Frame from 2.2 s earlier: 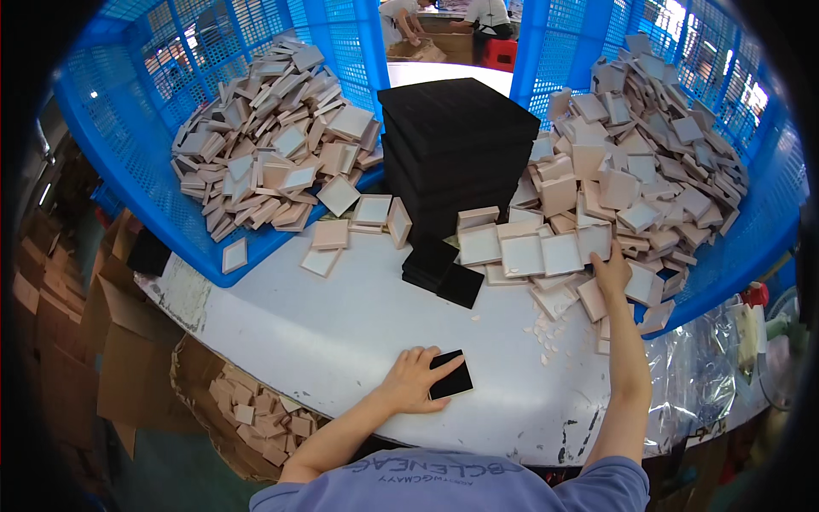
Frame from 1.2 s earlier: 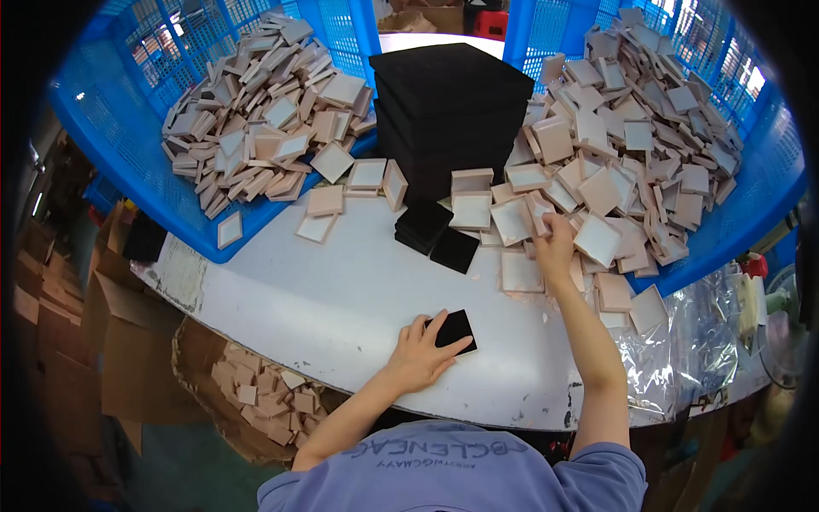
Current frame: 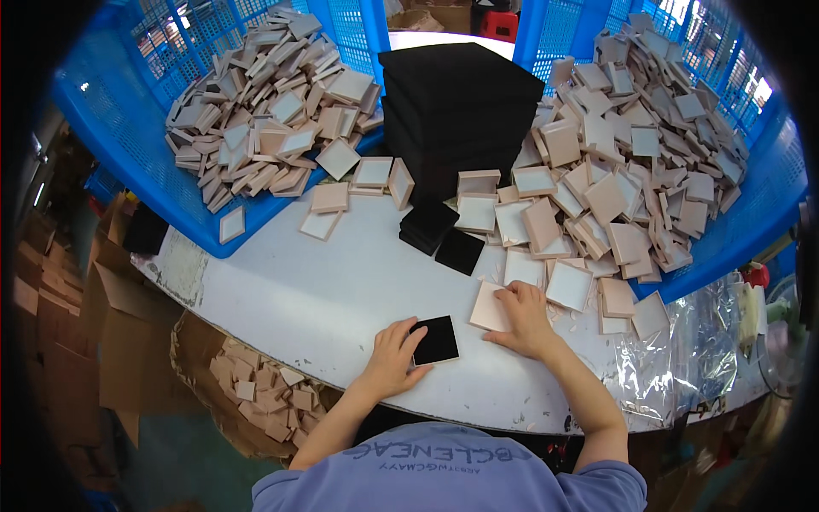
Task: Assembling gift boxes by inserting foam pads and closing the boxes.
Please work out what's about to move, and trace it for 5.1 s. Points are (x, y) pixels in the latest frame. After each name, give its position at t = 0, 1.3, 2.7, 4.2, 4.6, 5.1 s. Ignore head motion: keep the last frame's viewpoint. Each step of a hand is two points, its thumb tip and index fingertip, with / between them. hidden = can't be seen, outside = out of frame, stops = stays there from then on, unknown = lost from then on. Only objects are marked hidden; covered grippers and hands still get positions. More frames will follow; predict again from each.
pink box base: (434, 342) (447, 358) hidden hidden hidden hidden
pink box lid: (494, 307) (448, 352) hidden hidden hidden hidden
pink box base: (320, 223) (320, 223) (453, 346) (457, 352) (451, 347) (449, 353)
black foam pad: (459, 251) (459, 251) (457, 246) (454, 352) (449, 349) (440, 362)
pink box lid: (525, 269) (525, 269) (525, 269) (520, 294) (513, 313) (455, 333)
left hand: (427, 367)/(423, 329) (442, 378)/(443, 331) (448, 370)/(438, 363) (451, 382)/(459, 347) (443, 376)/(457, 334) (445, 371)/(429, 319)
right hand: (490, 339)/(499, 294) (455, 380)/(437, 354) (462, 258)/(466, 255) (538, 285)/(540, 291) (505, 329)/(523, 298) (457, 368)/(450, 327)

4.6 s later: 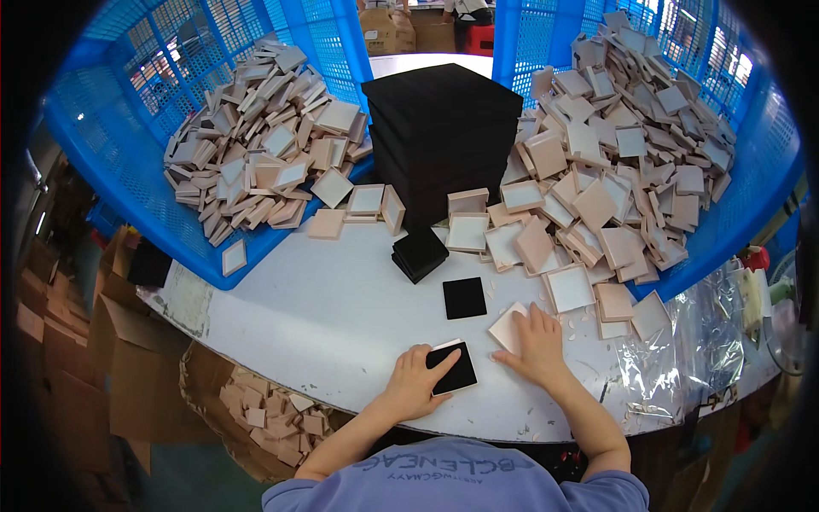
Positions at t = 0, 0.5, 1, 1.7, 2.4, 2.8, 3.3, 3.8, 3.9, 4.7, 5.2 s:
pink box lid: hidden hidden hidden hidden hidden hidden hidden hidden hidden (423, 384) (270, 415)
pink box lid: (512, 329) (454, 352) (447, 363) (452, 368) hidden hidden hidden hidden hidden (425, 381) (263, 418)
pink box base: (325, 223) (325, 223) (325, 223) (331, 227) (445, 360) (449, 359) (445, 355) (434, 364) (433, 363) hidden hidden
black foam pad: (465, 297) (465, 297) (465, 297) (464, 302) (464, 347) (454, 363) (455, 361) hidden hidden hidden hidden
pink box lid: (569, 288) (569, 288) (569, 288) (569, 288) (569, 288) (569, 288) (527, 312) (444, 365) (445, 364) (420, 374) (253, 419)
left hand: (447, 395)/(457, 354) (448, 390)/(429, 342) (443, 388)/(443, 339) (347, 236)/(329, 214) (460, 392)/(437, 327) (458, 397)/(450, 343) (458, 395)/(446, 348) (455, 397)/(456, 351) (454, 396)/(458, 351) (426, 408)/(418, 363) (278, 426)/(247, 430)
right hand: (505, 345)/(520, 314) (460, 387)/(450, 348) (454, 396)/(437, 362) (473, 324)/(473, 303) (486, 364)/(479, 357) (496, 363)/(493, 343) (542, 308)/(540, 298) (447, 377)/(450, 330) (446, 385)/(451, 330) (435, 300)/(426, 257) (442, 274)/(417, 252)

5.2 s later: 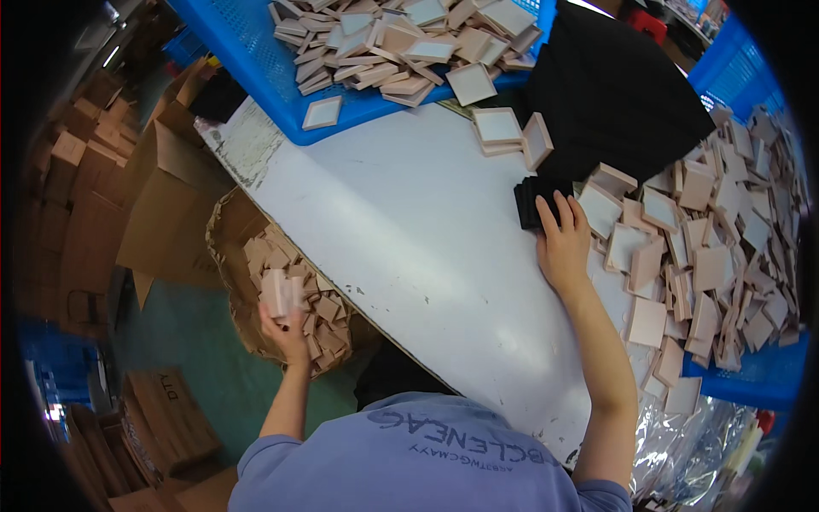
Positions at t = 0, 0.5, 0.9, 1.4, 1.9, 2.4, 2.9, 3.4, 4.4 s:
bunch of pink box bases: (399, 70) (399, 70) (413, 74) (467, 118) (465, 169) stops
pink box base: hidden hidden hidden hidden (455, 125) (492, 322) (503, 330) (506, 332) (499, 327)
black foam pad: (545, 201) (545, 201) (545, 201) (545, 201) (545, 203) (557, 244) (506, 328) (508, 333) hidden
pink box lid: (646, 323) (646, 323) (646, 323) (646, 323) (646, 323) (646, 323) (646, 323) (641, 314) (502, 322)
pink box base: hidden hidden hidden (438, 152) (408, 211) stops
left hand: (298, 309)/(262, 302) (332, 76)/(328, 71) (363, 48)/(366, 52) (456, 125)/(445, 111) (445, 140)/(463, 127) (468, 353)/(485, 322) (490, 353)/(509, 295) (491, 357)/(517, 314) (490, 351)/(499, 289)
right hand: (549, 233)/(539, 199) (552, 239)/(549, 205) (540, 246)/(536, 214) (543, 236)/(541, 203) (542, 219)/(541, 194) (558, 266)/(561, 256) (499, 352)/(497, 342) (648, 333)/(654, 303) (492, 355)/(496, 309)

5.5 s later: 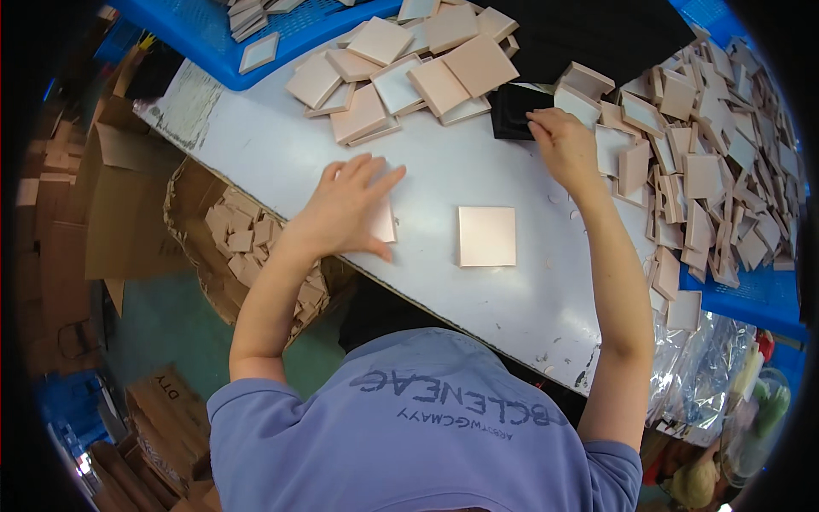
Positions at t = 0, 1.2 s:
pink box base: (376, 218) (489, 244)
black foam pad: (523, 109) (490, 244)
left hand: (384, 234)/(400, 167) (475, 280)/(490, 235)
right hand: (532, 125)/(531, 117) (623, 168)/(646, 135)

